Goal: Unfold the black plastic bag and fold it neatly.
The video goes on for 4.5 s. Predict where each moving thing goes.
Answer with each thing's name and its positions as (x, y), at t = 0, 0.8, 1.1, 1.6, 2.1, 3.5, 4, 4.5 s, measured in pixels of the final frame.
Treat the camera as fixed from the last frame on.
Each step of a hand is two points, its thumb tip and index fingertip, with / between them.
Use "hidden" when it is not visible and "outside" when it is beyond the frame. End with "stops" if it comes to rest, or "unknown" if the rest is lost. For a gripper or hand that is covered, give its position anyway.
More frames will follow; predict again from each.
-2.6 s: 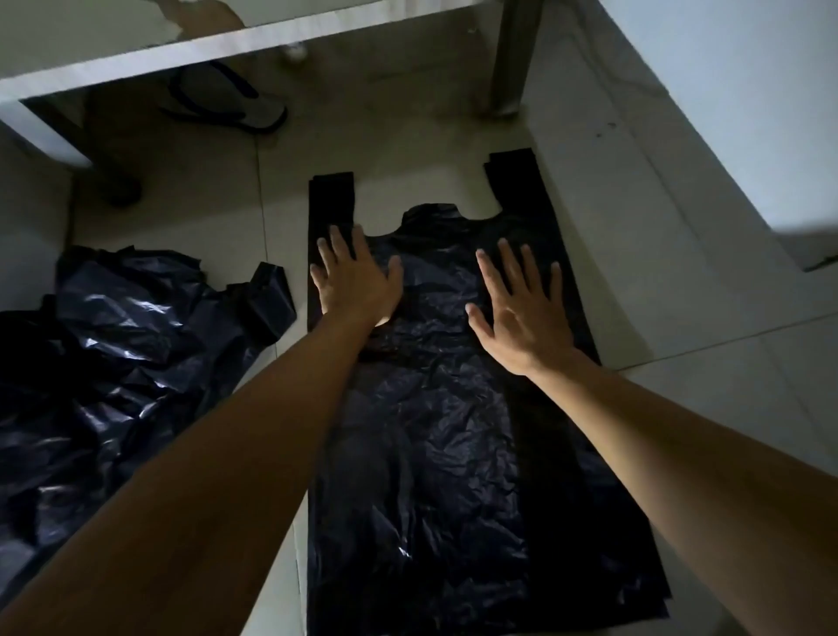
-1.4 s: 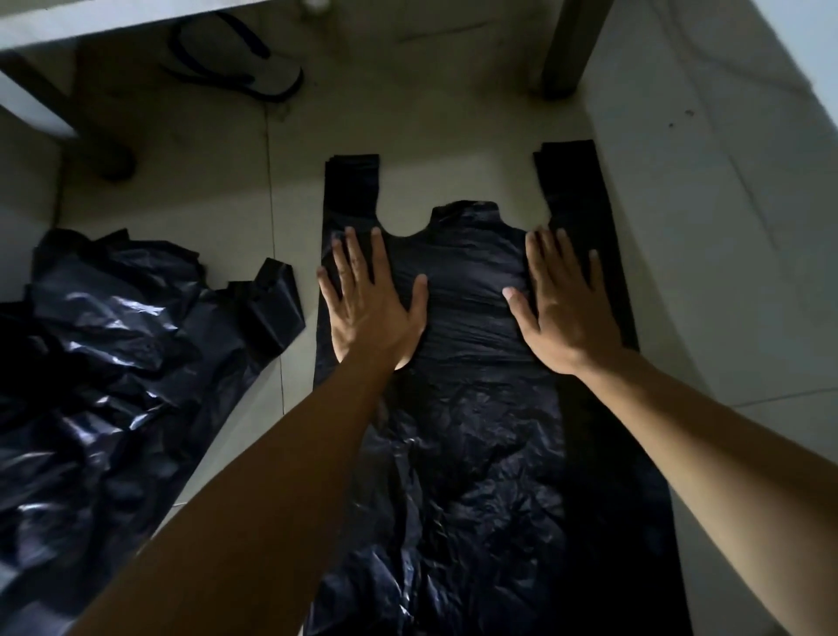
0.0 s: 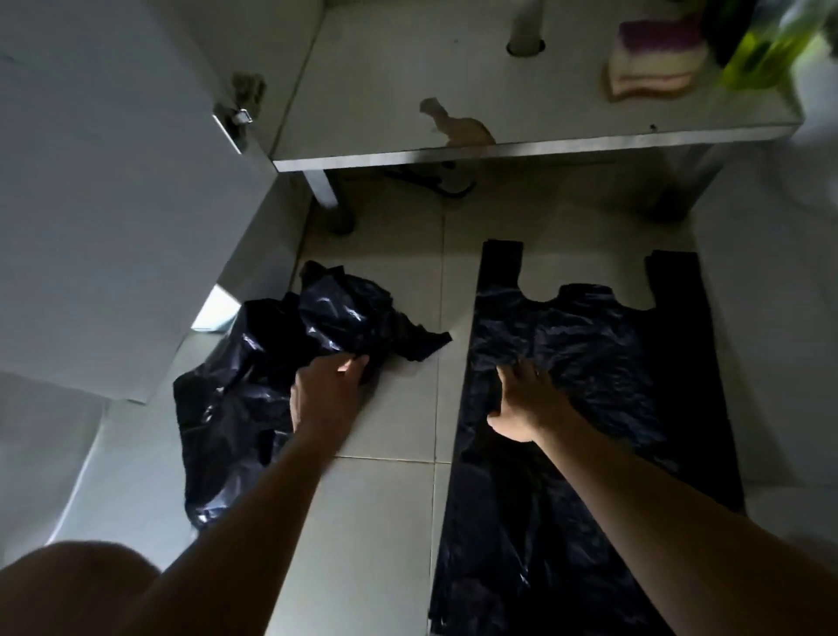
black plastic bag: (268, 374) (293, 395) (214, 345) (241, 193) (460, 98) outside outside (773, 4)
left hand: (364, 357)/(357, 365) (266, 265)/(250, 309) (151, 123)/(160, 186) outside outside unknown
right hand: (489, 418)/(502, 367) (354, 377)/(363, 388) (335, 406)/(353, 415) (414, 137)/(462, 26) outside outside outside outside

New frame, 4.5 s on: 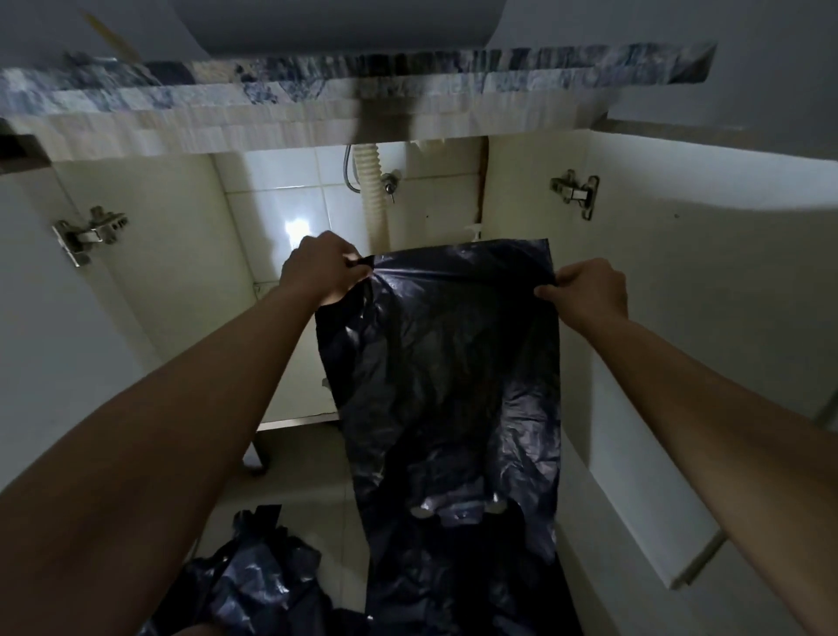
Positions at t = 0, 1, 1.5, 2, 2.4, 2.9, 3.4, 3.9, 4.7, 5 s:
black plastic bag: (452, 380) (472, 552) (465, 627) outside stops
black plastic bag: (249, 584) (249, 584) (249, 584) (249, 584) (249, 584) (249, 584) (249, 584) (249, 584) (249, 584) outside
left hand: (373, 268)/(358, 264) (432, 606)/(426, 607) outside outside outside/(317, 627) outside/(413, 595) outside/(409, 597) (333, 623)/(322, 596) outside outside
right hand: (537, 288)/(546, 295) outside/(591, 622) outside outside outside outside/(488, 611) outside/(514, 622) (435, 625)/(439, 599) outside outside

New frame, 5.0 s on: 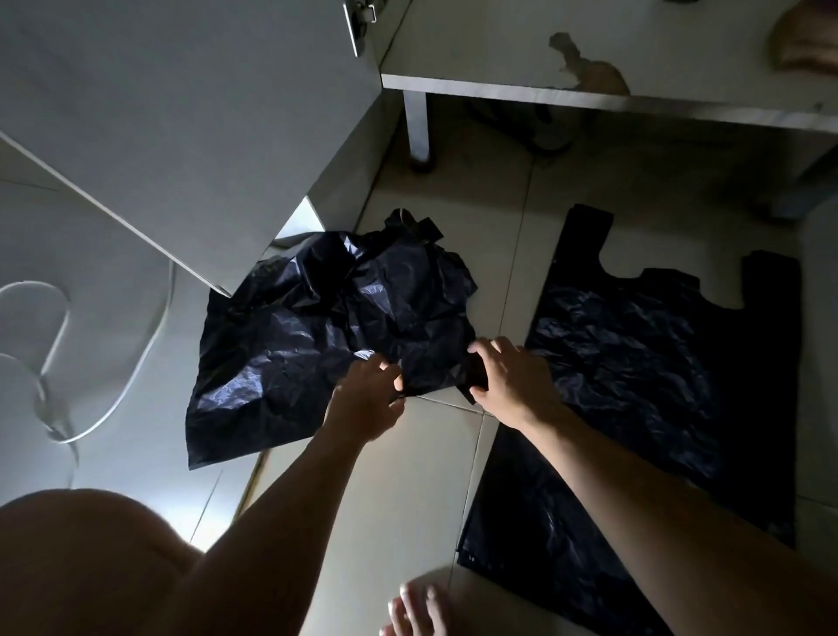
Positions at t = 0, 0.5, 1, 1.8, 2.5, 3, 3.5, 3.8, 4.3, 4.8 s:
black plastic bag: (327, 341) (334, 332) (342, 298) (437, 114) outside outside outside outside outside (820, 291)
left hand: (399, 410)/(393, 381) (394, 371)/(385, 370) (363, 217)/(342, 213) outside unknown
right hand: (470, 387)/(473, 348) (467, 394)/(475, 344) (424, 219)/(446, 198) (676, 64)/outside outside unknown

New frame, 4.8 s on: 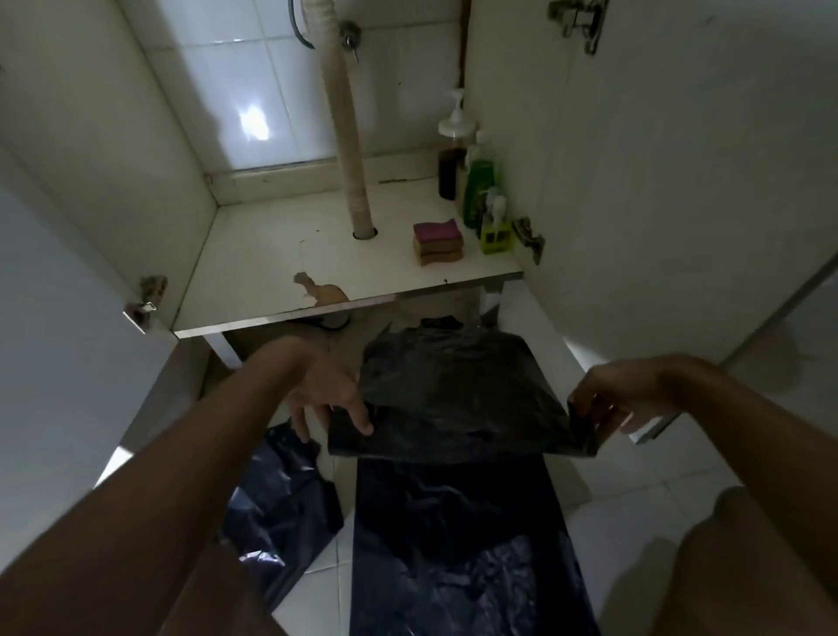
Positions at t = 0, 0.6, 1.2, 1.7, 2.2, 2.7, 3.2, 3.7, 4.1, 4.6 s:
black plastic bag: (452, 393) (451, 479) (454, 513) stops
left hand: (364, 435)/(363, 425) (390, 536)/(386, 524) (411, 542)/(400, 544) (413, 548)/(396, 495) (411, 495)/(389, 464) (416, 440)/(384, 416) (421, 423)/(392, 398) (438, 478)/(410, 446) (432, 519)/(405, 482) (431, 531)/(400, 489)
right hand: (581, 414)/(575, 431) (574, 527)/(572, 546) (553, 534)/(549, 559) (478, 548)/(475, 495) (477, 514)/(482, 475) (479, 459)/(494, 425) (479, 459)/(495, 424) (474, 491)/(485, 451) (474, 528)/(480, 482) (474, 565)/(465, 511)

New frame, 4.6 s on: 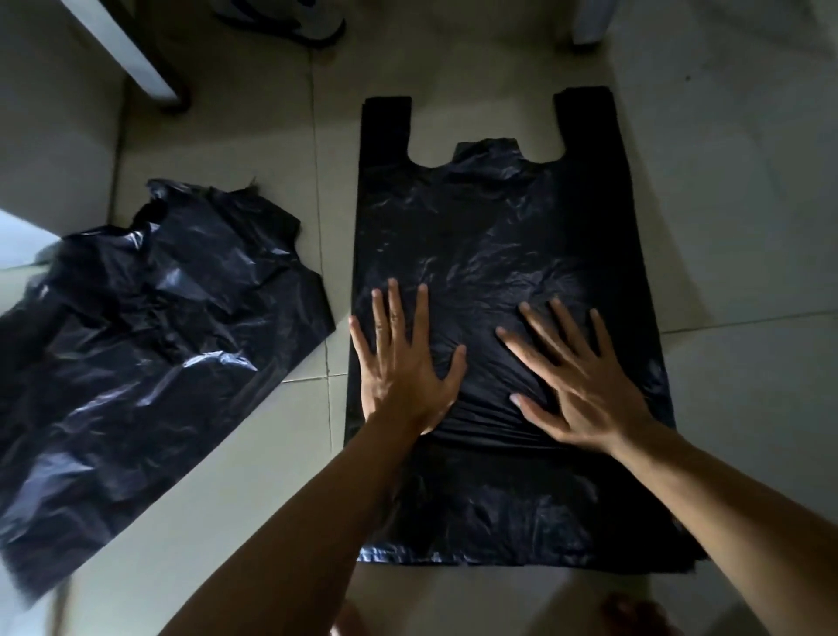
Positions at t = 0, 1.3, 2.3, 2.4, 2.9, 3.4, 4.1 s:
black plastic bag: (151, 374) (238, 176) outside outside outside outside outside
left hand: (459, 346)/(417, 289) (158, 120)/(139, 103) unknown
right hand: (515, 391)/(511, 325) outside unknown

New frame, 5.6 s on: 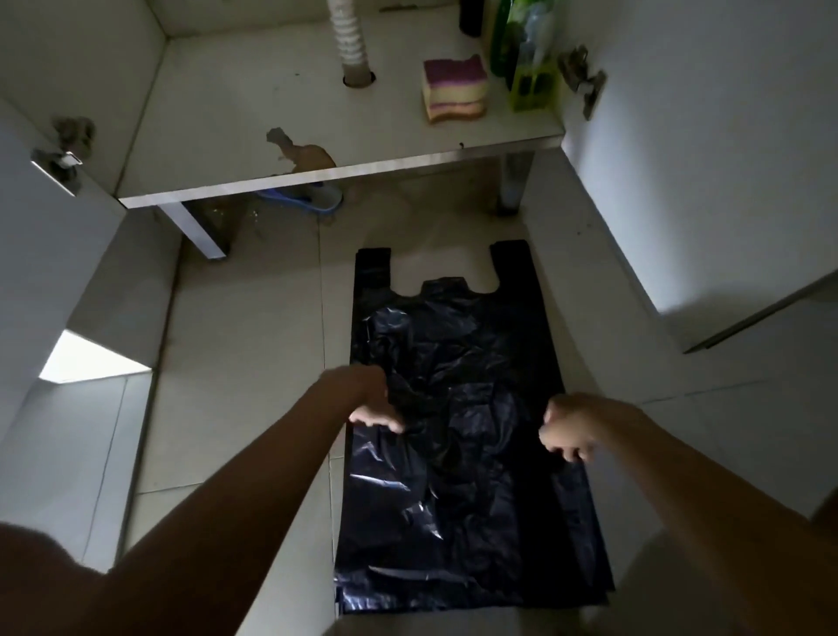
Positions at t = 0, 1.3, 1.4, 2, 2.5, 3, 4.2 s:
left hand: (404, 427)/(383, 420) (405, 380)/(378, 348) (407, 342)/(377, 310) (412, 324)/(380, 298) (414, 324)/(382, 296) (413, 325)/(392, 301) (429, 597)/(428, 522)
right hand: (551, 438)/(559, 453) (479, 394)/(501, 354) (479, 393)/(502, 354) (490, 347)/(506, 312) (488, 348)/(500, 312) (482, 366)/(493, 329) (516, 580)/(487, 507)

